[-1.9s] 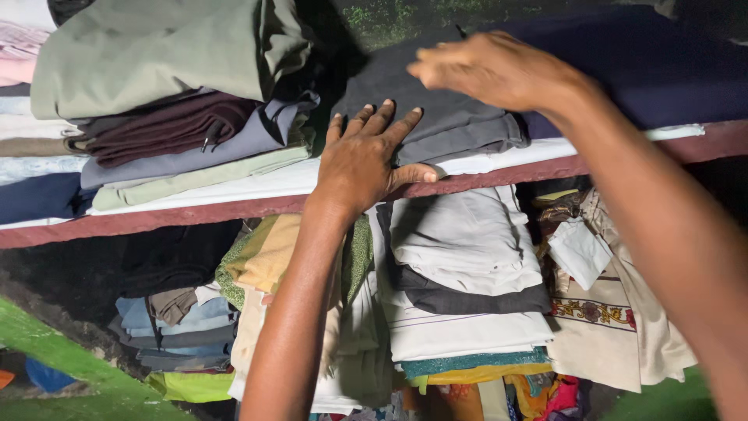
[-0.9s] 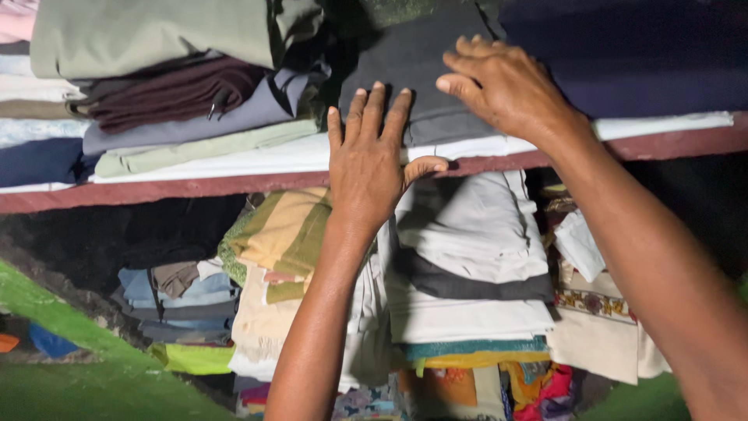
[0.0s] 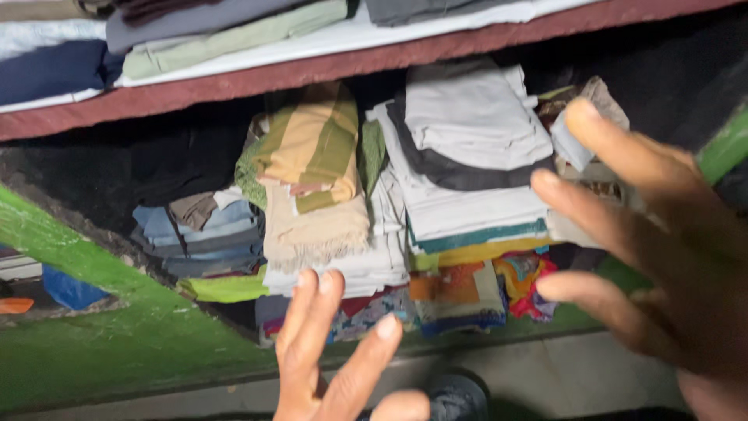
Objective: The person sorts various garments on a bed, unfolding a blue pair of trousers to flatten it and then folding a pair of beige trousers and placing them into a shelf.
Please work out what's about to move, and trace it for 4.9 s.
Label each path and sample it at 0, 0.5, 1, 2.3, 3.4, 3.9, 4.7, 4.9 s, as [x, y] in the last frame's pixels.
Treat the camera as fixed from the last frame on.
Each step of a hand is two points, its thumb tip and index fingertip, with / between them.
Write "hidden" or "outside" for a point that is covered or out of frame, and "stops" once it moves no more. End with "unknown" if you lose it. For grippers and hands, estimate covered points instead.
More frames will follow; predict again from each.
left hand: [426, 395]/[387, 324] outside outside outside outside outside outside outside
right hand: [543, 294]/[554, 188] outside/[552, 371] outside unknown

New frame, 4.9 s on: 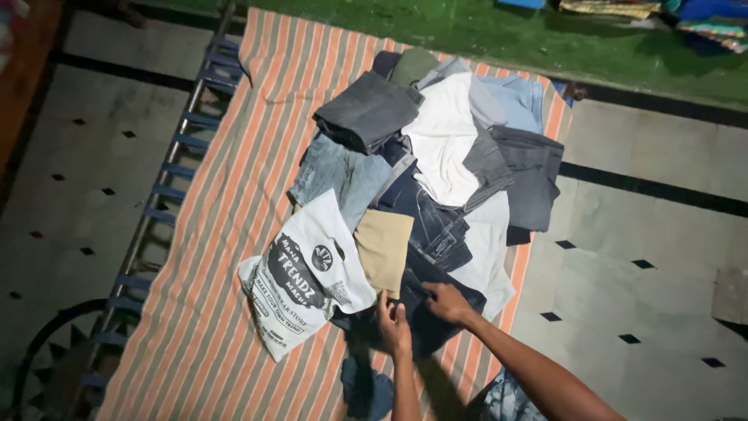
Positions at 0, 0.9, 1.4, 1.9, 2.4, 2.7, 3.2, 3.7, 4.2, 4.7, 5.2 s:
dark navy trousers: [428, 309] [589, 342] outside outside outside outside hidden outside outside outside outside
left hand: [400, 302]/[383, 287] [447, 308]/[456, 277] [634, 368]/[629, 322] outside [685, 289]/[682, 254] [565, 197]/[558, 174] outside [575, 133]/[594, 113] [676, 167]/[683, 115] [732, 194]/[698, 160] outside
right hand: [429, 299]/[423, 282] [712, 401]/[684, 395] outside outside outside outside unknown

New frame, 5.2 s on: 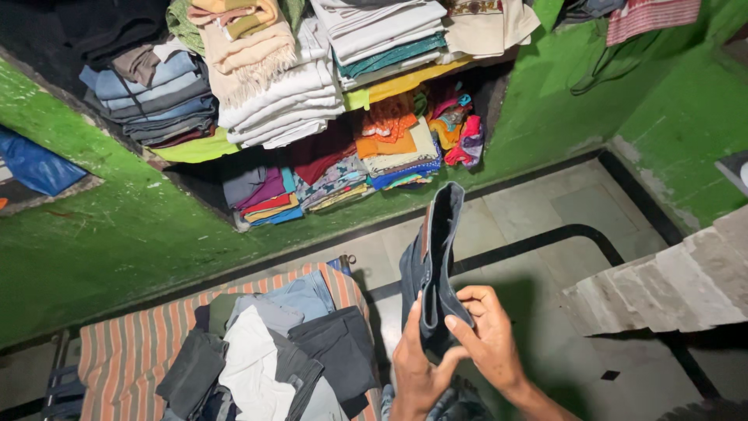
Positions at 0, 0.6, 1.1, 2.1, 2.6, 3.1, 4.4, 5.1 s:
dark navy trousers: [434, 271] [441, 323] [419, 314] [462, 308] [461, 322] [443, 300] [456, 262] [379, 307]
left hand: [454, 344]/[411, 309] [393, 349]/[381, 320] [374, 340]/[354, 312] [406, 330]/[405, 306] [418, 342]/[415, 317] [396, 328]/[391, 316] [411, 280]/[398, 269] [301, 297]/[300, 280]
right hand: [449, 322]/[456, 299] [476, 330]/[462, 293] [467, 315]/[468, 310] [504, 282]/[507, 276] [506, 308]/[504, 289] [552, 279]/[538, 238] [502, 255]/[502, 245] [431, 336]/[405, 314]

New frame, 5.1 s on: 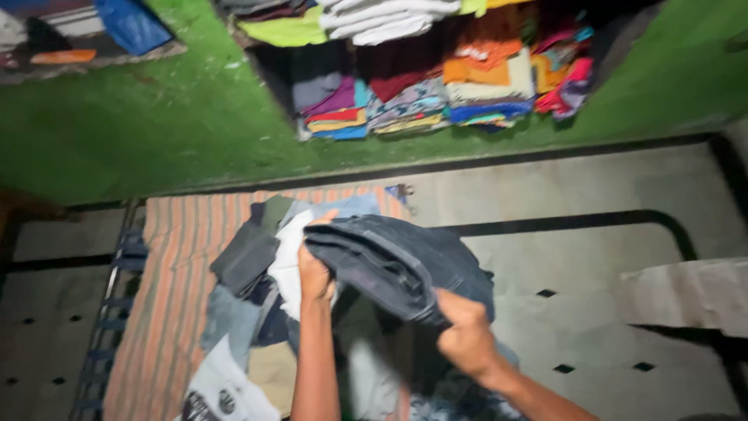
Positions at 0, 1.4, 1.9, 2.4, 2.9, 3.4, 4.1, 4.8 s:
dark navy trousers: [403, 275] [307, 281] [314, 291] [309, 288] [314, 278] [304, 293] [299, 288] [313, 288]
left hand: [327, 238]/[330, 221] [332, 319]/[327, 305] [293, 316]/[301, 309] [349, 313]/[351, 296] [329, 313]/[334, 293] [328, 310]/[334, 298] [347, 308]/[351, 297] [373, 310]/[378, 286]
right hand: [450, 324]/[429, 293] [338, 293]/[337, 283] [418, 259]/[426, 252] [387, 297]/[386, 291] [421, 253]/[424, 251] [415, 290]/[416, 290] [410, 289]/[401, 293] [454, 249]/[439, 251]

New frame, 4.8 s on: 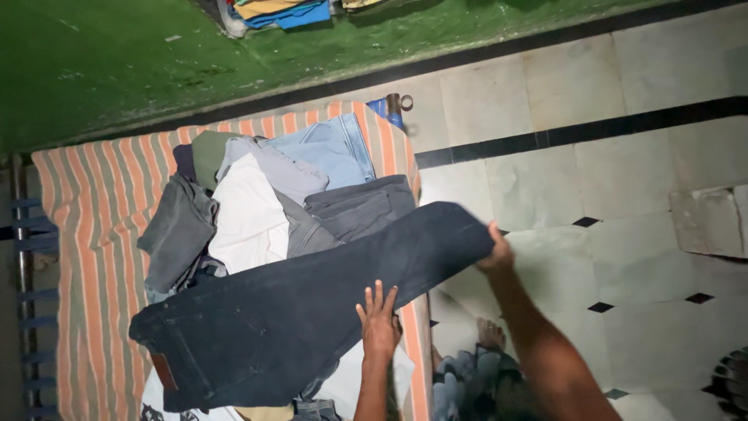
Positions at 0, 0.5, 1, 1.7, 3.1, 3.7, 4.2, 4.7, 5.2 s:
dark navy trousers: [310, 306] [334, 312] [293, 320] [296, 323] [317, 337] [320, 347] [307, 345] [316, 335] [329, 333]
left hand: [393, 322]/[394, 290] [393, 298]/[387, 281] [342, 317]/[316, 306] [379, 342]/[332, 309] [341, 388]/[354, 373] [306, 342]/[269, 329] [243, 349]/[237, 350] [323, 394]/[314, 388] [336, 402]/[355, 366]
right hand: [490, 224]/[468, 224] [494, 231]/[503, 215] [410, 346]/[402, 326] [432, 276]/[442, 268] [371, 337]/[376, 319] [366, 358]/[350, 313] [363, 363]/[350, 323] [375, 337]/[378, 304] [378, 346]/[379, 343]

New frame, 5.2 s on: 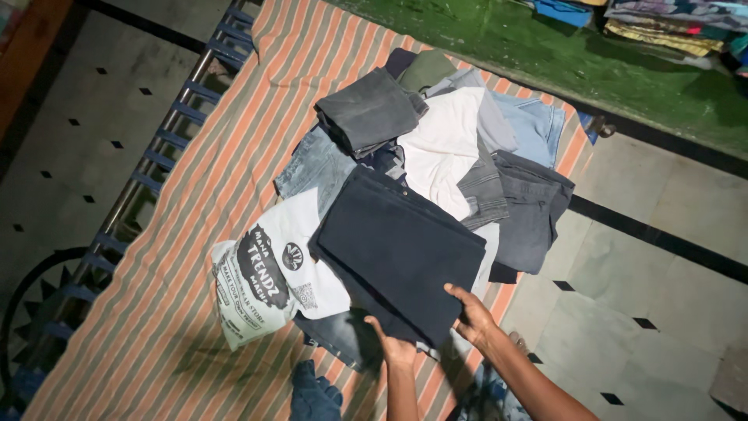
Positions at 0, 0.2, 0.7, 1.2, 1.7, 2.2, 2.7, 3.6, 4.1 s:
dark navy trousers: [400, 254] [403, 265] [408, 262] [405, 278] [421, 316] [557, 365] outside hidden hidden
left hand: [371, 313]/[394, 298] [379, 315]/[400, 301] [386, 314]/[403, 299] [365, 327]/[375, 315] [376, 347]/[384, 334] [472, 412]/[469, 360] outside/[632, 384] unknown
right hand: [449, 286]/[442, 288] [443, 307]/[437, 303] [512, 249]/[478, 251] [461, 231]/[442, 249] [477, 313]/[455, 270] [659, 419]/[629, 331] outside unknown

